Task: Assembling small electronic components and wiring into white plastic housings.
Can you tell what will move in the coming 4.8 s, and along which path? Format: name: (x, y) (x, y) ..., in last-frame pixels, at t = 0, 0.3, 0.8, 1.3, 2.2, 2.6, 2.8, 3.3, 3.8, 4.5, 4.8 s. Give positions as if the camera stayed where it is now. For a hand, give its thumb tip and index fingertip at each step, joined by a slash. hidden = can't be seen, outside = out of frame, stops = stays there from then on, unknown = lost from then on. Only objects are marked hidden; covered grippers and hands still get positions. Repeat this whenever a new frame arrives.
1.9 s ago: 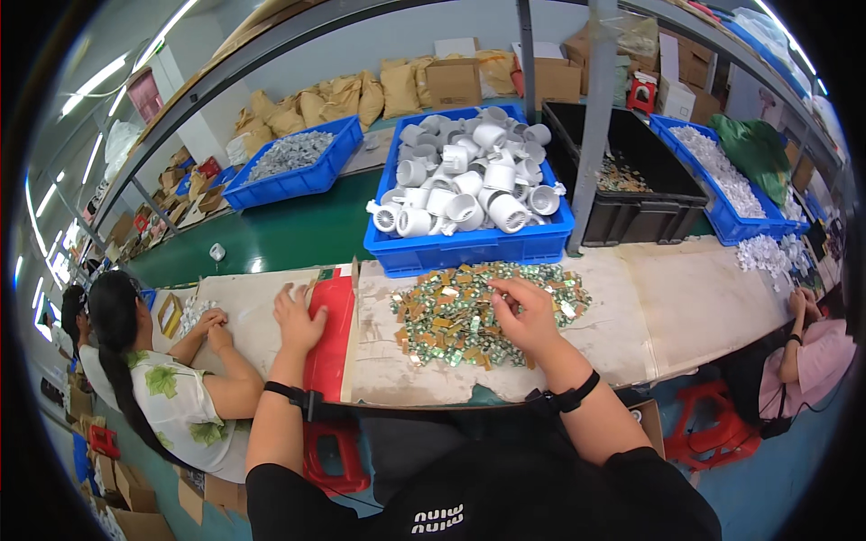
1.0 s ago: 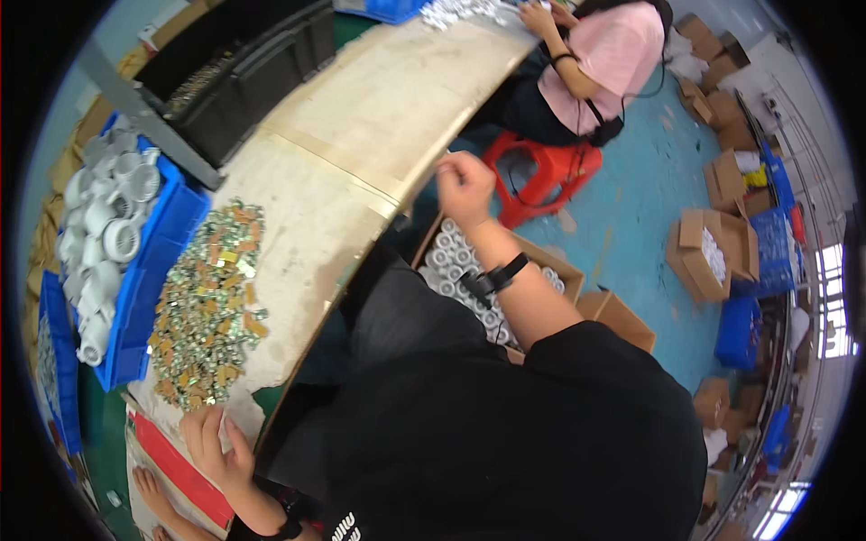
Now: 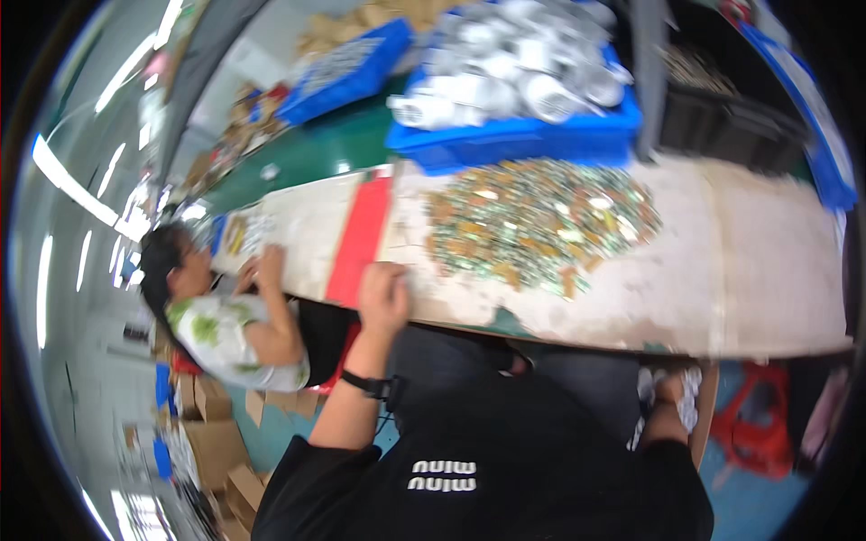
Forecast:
white plastic housing: hidden hidden (712, 391) (506, 346) (462, 191) (499, 214) (470, 186) (438, 166) (519, 153) (516, 185) (508, 186)
left hand: (413, 279)/(414, 270) (404, 283)/(405, 280) (405, 277)/(406, 272) (465, 384)/(455, 301) (427, 187)/(470, 161) (479, 215)/(504, 182) (447, 183)/(481, 162) (416, 152)/(459, 151) (462, 158)/(492, 143) (530, 203)/(526, 155) (524, 211)/(520, 158)
right hand: (678, 383)/(687, 381) (684, 376)/(693, 382) (725, 387)/(717, 377) (511, 391)/(529, 319) (620, 230)/(629, 220) (624, 231)/(630, 229) (631, 228)/(635, 226) (653, 215)/(655, 210) (825, 269)/(837, 263) (529, 191)/(536, 144) (527, 211)/(526, 155)

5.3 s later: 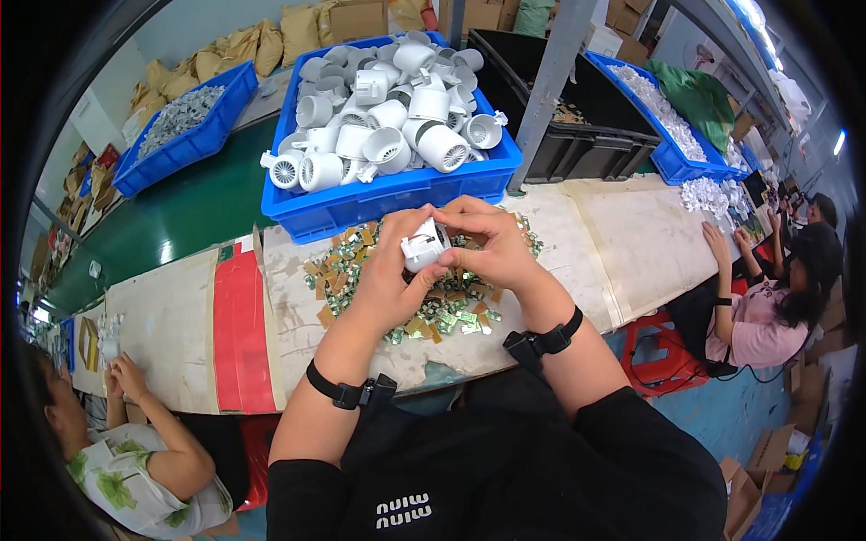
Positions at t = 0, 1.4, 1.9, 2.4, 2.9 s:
white plastic housing: (424, 246) (408, 273) (396, 267) (396, 270) hidden
left hand: (447, 268)/(433, 207) (416, 237)/(419, 233) (418, 244)/(417, 241) (417, 249)/(415, 248) (399, 248)/(397, 244)
right hand: (443, 264)/(433, 217) (443, 220)/(443, 211) (438, 239)/(438, 234) (431, 242)/(427, 249) (416, 247)/(415, 237)

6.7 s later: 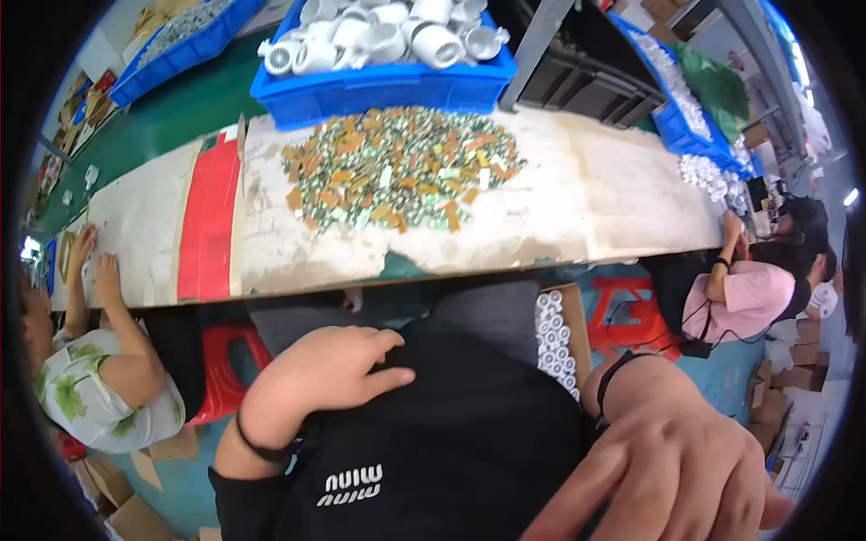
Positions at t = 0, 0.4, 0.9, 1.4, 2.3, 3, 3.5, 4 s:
left hand: (408, 377)/(384, 361) (404, 327)/(382, 324) (325, 88)/(318, 97) (261, 104)/(243, 84) (261, 110)/(261, 107) (245, 101)/(245, 94) (399, 285)/(415, 263) (454, 279)/(457, 259)
right hand: (750, 506)/outside (738, 402)/(713, 391) (707, 446)/(666, 415) (531, 159)/(526, 155) (488, 168)/(495, 169) (612, 291)/(615, 291) (527, 327)/(544, 316) (527, 307)/(542, 288)

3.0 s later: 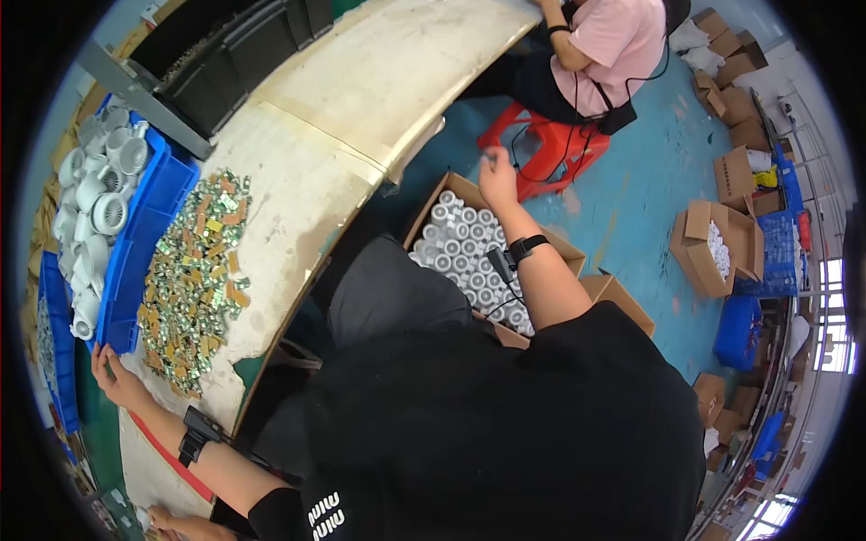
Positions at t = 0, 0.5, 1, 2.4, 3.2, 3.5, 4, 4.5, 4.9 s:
white plastic housing: hidden hidden hidden (171, 309) (186, 195) (183, 199) (166, 297) (124, 313) (126, 296)
white plastic housing: hidden hidden hidden (151, 338) (80, 255) hidden hidden hidden hidden
left hand: (108, 351)/(104, 345) (264, 378)/(254, 356) (296, 330)/(280, 317) (186, 339)/(131, 332) (81, 260)/(64, 267) (105, 288)/(84, 263) (182, 312)/(146, 276) (106, 326)/(108, 285) (110, 318)/(106, 280)
right hand: (483, 163)/(487, 158) (457, 248)/(463, 226) (445, 230)/(443, 203) (198, 302)/(163, 316) (208, 188)/(173, 180) (191, 184)/(168, 194) (159, 256)/(174, 292) (179, 211)/(187, 226) (394, 61)/(418, 47)

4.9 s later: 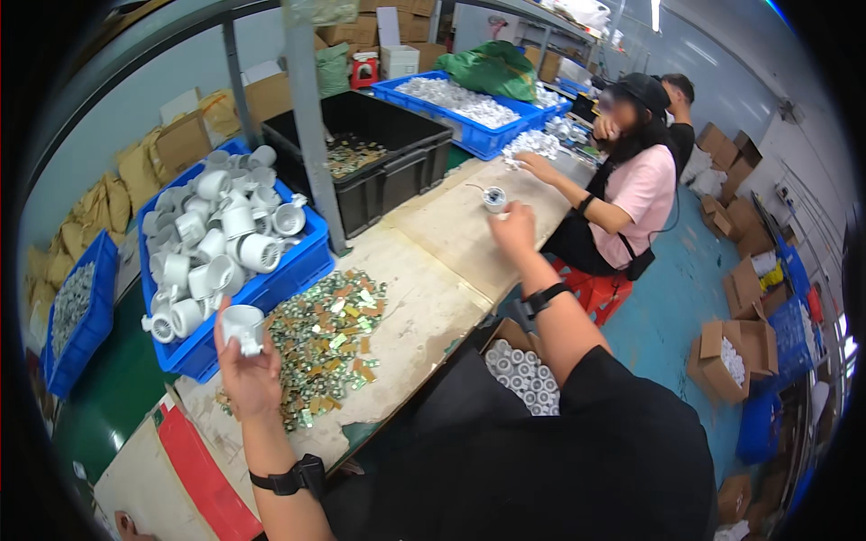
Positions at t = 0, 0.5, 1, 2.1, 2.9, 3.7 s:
white plastic housing: (242, 327) (259, 346) (257, 346) (250, 368) (270, 361) (267, 355)
white motor insert with wires: (495, 200) (392, 217) (292, 322) hidden hidden hidden
left hand: (222, 336)/(220, 303) (244, 324)/(278, 315) (251, 329)/(277, 319) (239, 340)/(259, 326) (277, 327)/(283, 325) (292, 334)/(293, 331)
right hand: (487, 216)/(503, 208) (396, 237)/(391, 205) (308, 344)/(285, 307) (321, 314)/(323, 311) (314, 304)/(312, 299) (307, 318)/(310, 315)

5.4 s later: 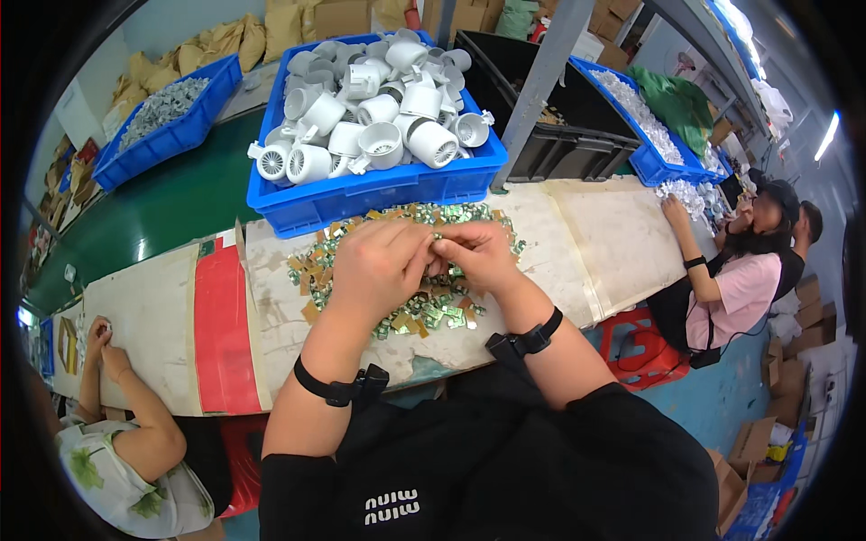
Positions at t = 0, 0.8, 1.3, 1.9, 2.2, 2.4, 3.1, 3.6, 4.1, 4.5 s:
white plastic housing: hidden (400, 252) (178, 288) (167, 303) (167, 303) hidden hidden hidden hidden hidden
white plastic housing: (322, 115) (322, 115) (322, 115) (322, 115) (312, 109) (350, 197) (360, 200) (375, 203) (359, 206) (343, 196)
left hand: (423, 241)/(424, 235) (409, 238)/(408, 234) (222, 294)/(200, 270) (290, 137)/(277, 117) (343, 121)/(324, 88) (385, 208)/(365, 179) (383, 215)/(358, 204) (399, 217)/(365, 178) (375, 219)/(355, 180) (363, 207)/(331, 175)
right hand: (434, 251)/(425, 242) (442, 229)/(440, 254) (440, 214)/(420, 220) (435, 212)/(423, 203) (438, 206)/(437, 207) (434, 216)/(434, 218) (437, 226)/(428, 220) (417, 253)/(420, 241) (437, 202)/(435, 188) (433, 210)/(436, 213)

